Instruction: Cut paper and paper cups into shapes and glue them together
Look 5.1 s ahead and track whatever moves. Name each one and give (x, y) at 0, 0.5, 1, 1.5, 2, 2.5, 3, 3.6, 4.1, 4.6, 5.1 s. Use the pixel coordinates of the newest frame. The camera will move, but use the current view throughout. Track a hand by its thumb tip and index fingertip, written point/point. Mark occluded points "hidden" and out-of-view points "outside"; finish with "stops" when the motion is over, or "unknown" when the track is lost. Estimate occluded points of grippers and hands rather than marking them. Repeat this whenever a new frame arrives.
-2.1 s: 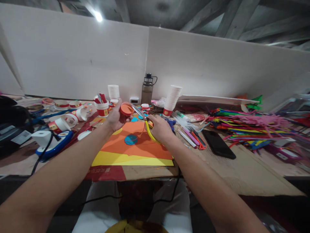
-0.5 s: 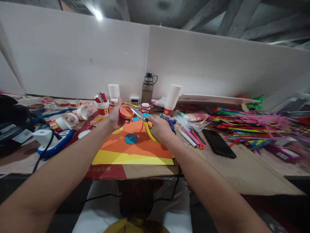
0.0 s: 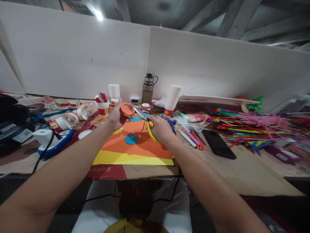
paper cup base with orange paper disc: (127, 109) (126, 111) (127, 114) (126, 113) (122, 114) (123, 116) (132, 108) (134, 106) (137, 107) (140, 108) (133, 109)
yellow and red handled scissors: (146, 120) (146, 120) (146, 120) (146, 121) (145, 123) (145, 123) (152, 115) (157, 115) (155, 117) (154, 117) (158, 116)
left hand: (119, 95)/(132, 104) (120, 95)/(133, 106) (122, 96)/(133, 108) (121, 94)/(134, 108) (121, 95)/(132, 113) (123, 97)/(130, 118) (132, 106)/(134, 101) (136, 115)/(135, 100) (136, 110)/(137, 99) (138, 113)/(139, 101) (135, 108)/(132, 107)
right hand: (149, 125)/(147, 120) (148, 125)/(146, 120) (148, 125)/(147, 118) (148, 125)/(146, 120) (147, 127)/(145, 121) (147, 127)/(144, 121) (151, 118)/(151, 110) (150, 117)/(152, 112) (147, 117)/(149, 118) (146, 118)/(149, 122) (152, 114)/(150, 116)

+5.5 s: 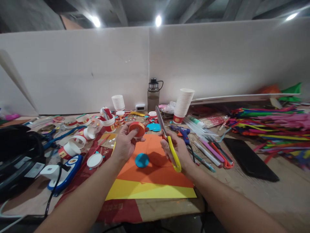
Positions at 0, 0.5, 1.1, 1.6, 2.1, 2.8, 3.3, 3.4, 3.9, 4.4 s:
paper cup base with orange paper disc: (137, 129) (139, 128) (149, 128) (148, 129) (159, 138) (159, 143) (149, 134) (147, 133) (142, 127) (142, 127)
left hand: (139, 128)/(136, 124) (140, 134)/(139, 118) (145, 130)/(147, 122) (146, 132)/(145, 124) (158, 145)/(156, 133) (160, 155)/(160, 134) (149, 140)/(148, 124) (147, 138)/(146, 123) (139, 131)/(137, 116) (142, 135)/(138, 117)
right hand: (158, 142)/(159, 136) (156, 143)/(157, 137) (155, 142)/(156, 137) (156, 142)/(156, 138) (159, 139)/(163, 138) (156, 144)/(160, 149) (159, 139)/(157, 138) (162, 142)/(159, 132) (158, 141)/(155, 134) (160, 141)/(158, 136)

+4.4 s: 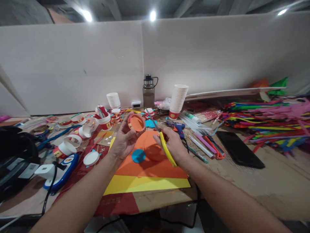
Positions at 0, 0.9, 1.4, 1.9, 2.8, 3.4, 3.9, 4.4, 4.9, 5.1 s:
paper cup base with orange paper disc: (137, 123) (147, 134) (144, 129) (141, 127) (140, 125) stops
yellow and red handled scissors: (160, 134) (166, 132) (165, 130) (163, 131) (159, 134) stops
left hand: (136, 130)/(133, 113) (149, 144)/(144, 130) (141, 133)/(141, 118) (136, 130)/(138, 118) (143, 133)/(137, 118) (141, 132)/(136, 116) (141, 133)/(136, 116) (142, 134)/(136, 116) (140, 133)/(137, 117) (138, 132)/(138, 117)
right hand: (155, 136)/(154, 131) (157, 133)/(156, 126) (158, 130)/(154, 126) (156, 132)/(153, 129) (153, 136)/(155, 133) (152, 138)/(154, 132) stops

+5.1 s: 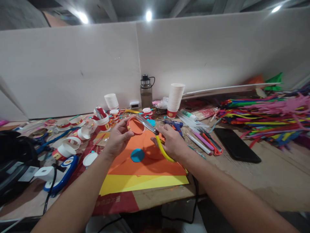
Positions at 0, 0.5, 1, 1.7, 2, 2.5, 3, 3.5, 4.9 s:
paper cup base with orange paper disc: (136, 126) (137, 128) (134, 129) (134, 131) (132, 131) (131, 127) (132, 131) (129, 130) (131, 134)
yellow and red handled scissors: (156, 134) (157, 134) (156, 136) (155, 136) (154, 137) (156, 136) (155, 137) (154, 137) (153, 140)
left hand: (135, 132)/(135, 117) (133, 132)/(138, 121) (126, 128)/(137, 123) (127, 126)/(137, 123) (123, 123)/(136, 123) (122, 120)/(134, 116) (124, 121)/(136, 123) (121, 117)/(135, 123) (126, 120)/(138, 131)

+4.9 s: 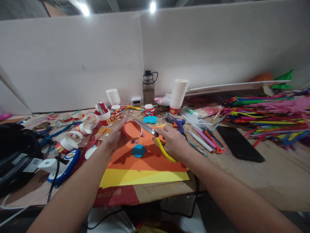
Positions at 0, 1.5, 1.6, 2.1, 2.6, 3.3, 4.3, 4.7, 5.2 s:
yellow and red handled scissors: (156, 135) (160, 131) (157, 132) (157, 134) (163, 140) stops
left hand: (128, 115)/(139, 126) (131, 121)/(133, 117) (131, 120)/(131, 119) (134, 123)/(132, 118) (133, 123)/(133, 120) (133, 126)/(133, 122) (127, 119)/(135, 116) (133, 122)/(136, 118) (135, 126)/(134, 121)
right hand: (155, 138)/(155, 134) (156, 133)/(158, 132) (156, 137)/(158, 134) (160, 137)/(160, 132) (145, 152)/(149, 147) (141, 148)/(141, 144) (149, 138)/(147, 135) (148, 135)/(145, 133) (150, 136)/(148, 134)

